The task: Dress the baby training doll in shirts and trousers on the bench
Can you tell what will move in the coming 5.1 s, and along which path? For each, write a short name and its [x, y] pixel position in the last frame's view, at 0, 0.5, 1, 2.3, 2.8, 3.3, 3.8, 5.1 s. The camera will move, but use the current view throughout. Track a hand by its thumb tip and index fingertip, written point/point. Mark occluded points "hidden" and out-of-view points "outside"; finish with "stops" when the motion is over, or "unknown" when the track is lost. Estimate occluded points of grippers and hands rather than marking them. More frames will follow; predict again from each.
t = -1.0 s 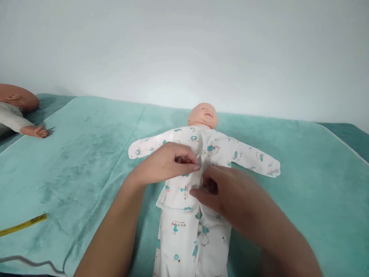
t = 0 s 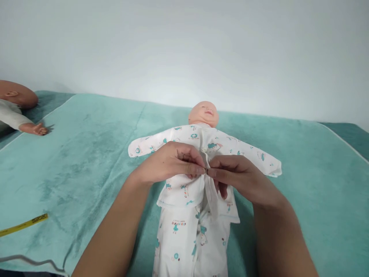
left hand: [205, 171]/[204, 171] [204, 170]/[203, 169] [206, 174]/[204, 170] [201, 170]/[202, 168] [154, 152]/[156, 139] [129, 158]/[132, 150] [124, 189]/[130, 177] outside
right hand: [206, 174]/[213, 184] [209, 172]/[208, 184] [201, 179]/[210, 177] [203, 174]/[209, 178] [239, 158]/[240, 151] [270, 172]/[272, 165] [256, 246]/[254, 229] outside

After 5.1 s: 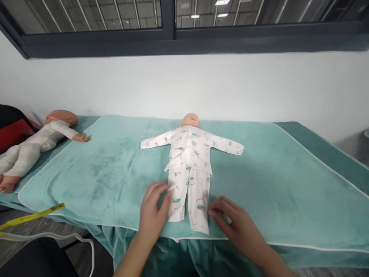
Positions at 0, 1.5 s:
white baby shirt with teal print: [190, 149] [188, 140]
white baby trousers with teal print: [189, 196] [192, 188]
left hand: [169, 193]/[173, 188] [182, 146]/[179, 139]

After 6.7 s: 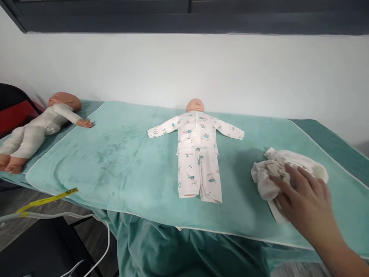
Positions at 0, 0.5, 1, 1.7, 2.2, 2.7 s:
white garment with pale green print: [271, 177] [226, 183] [217, 186] [166, 162] [134, 147] [136, 147]
plain white baby garment: [303, 165] [303, 165] [303, 165] [303, 165] [297, 176] [303, 209]
right hand: [280, 190]/[271, 181] [226, 215]/[214, 205] [240, 201]/[242, 190] [226, 188]/[217, 176] [270, 177]/[273, 172] [198, 120]/[199, 119]

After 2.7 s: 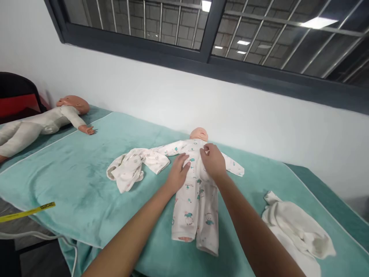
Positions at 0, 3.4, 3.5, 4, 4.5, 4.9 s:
white baby shirt with teal print: [196, 161] [200, 162] [200, 162] [200, 162] [200, 162] [197, 168]
white garment with pale green print: [134, 167] [301, 231] [301, 231] [289, 218] stops
right hand: [202, 150]/[203, 149] [260, 221]/[261, 212] [260, 221]/[260, 212] [232, 175]/[232, 167] [204, 140]/[205, 147] [205, 144]/[206, 149]

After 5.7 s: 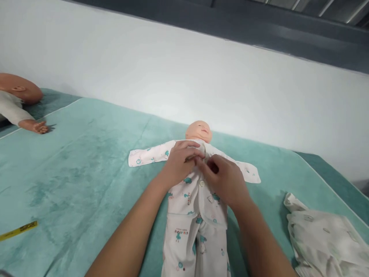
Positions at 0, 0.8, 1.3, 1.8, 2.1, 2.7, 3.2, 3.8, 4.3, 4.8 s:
baby training doll: [198, 189] [198, 189] [198, 189] [198, 189] [198, 189] [198, 189] [198, 189] [196, 189] [198, 190] [205, 192]
white baby shirt with teal print: [198, 181] [200, 179] [198, 179] [202, 174] [202, 177] [201, 176] [198, 165] [162, 170] [161, 172] [165, 176]
white baby trousers with teal print: [196, 248] [196, 248] [196, 248] [196, 248] [196, 248] [196, 248] [196, 248] [196, 248] [196, 248] [201, 236]
left hand: [192, 157]/[205, 158] [197, 157]/[208, 162] [196, 157]/[207, 162] [202, 184]/[206, 182] [204, 188]/[203, 184] [205, 180]/[207, 182] [120, 154]/[119, 154] [156, 144]/[156, 147] [157, 144]/[158, 147] [148, 153]/[155, 148]
right hand: [202, 160]/[213, 172] [212, 160]/[211, 167] [208, 164]/[210, 164] [203, 185]/[216, 194] [211, 191]/[219, 199] [218, 170]/[220, 175] [277, 194]/[277, 198] [176, 151]/[173, 144] [169, 152]/[164, 146] [189, 143]/[183, 138]

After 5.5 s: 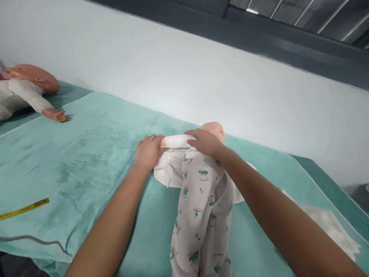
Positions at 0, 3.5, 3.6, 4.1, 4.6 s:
baby training doll: [205, 183] [231, 190] [231, 190] [204, 176] [199, 176]
white baby shirt with teal print: [171, 167] [223, 169] [223, 168] [229, 178] [227, 174]
left hand: [165, 148]/[164, 139] [249, 249]/[278, 234] [249, 249]/[278, 234] [228, 160]/[225, 158] [217, 147]/[217, 145]
right hand: [190, 140]/[185, 134] [238, 162]/[233, 160] [239, 162]/[234, 159] [236, 160]/[232, 159] [246, 163]/[243, 159]

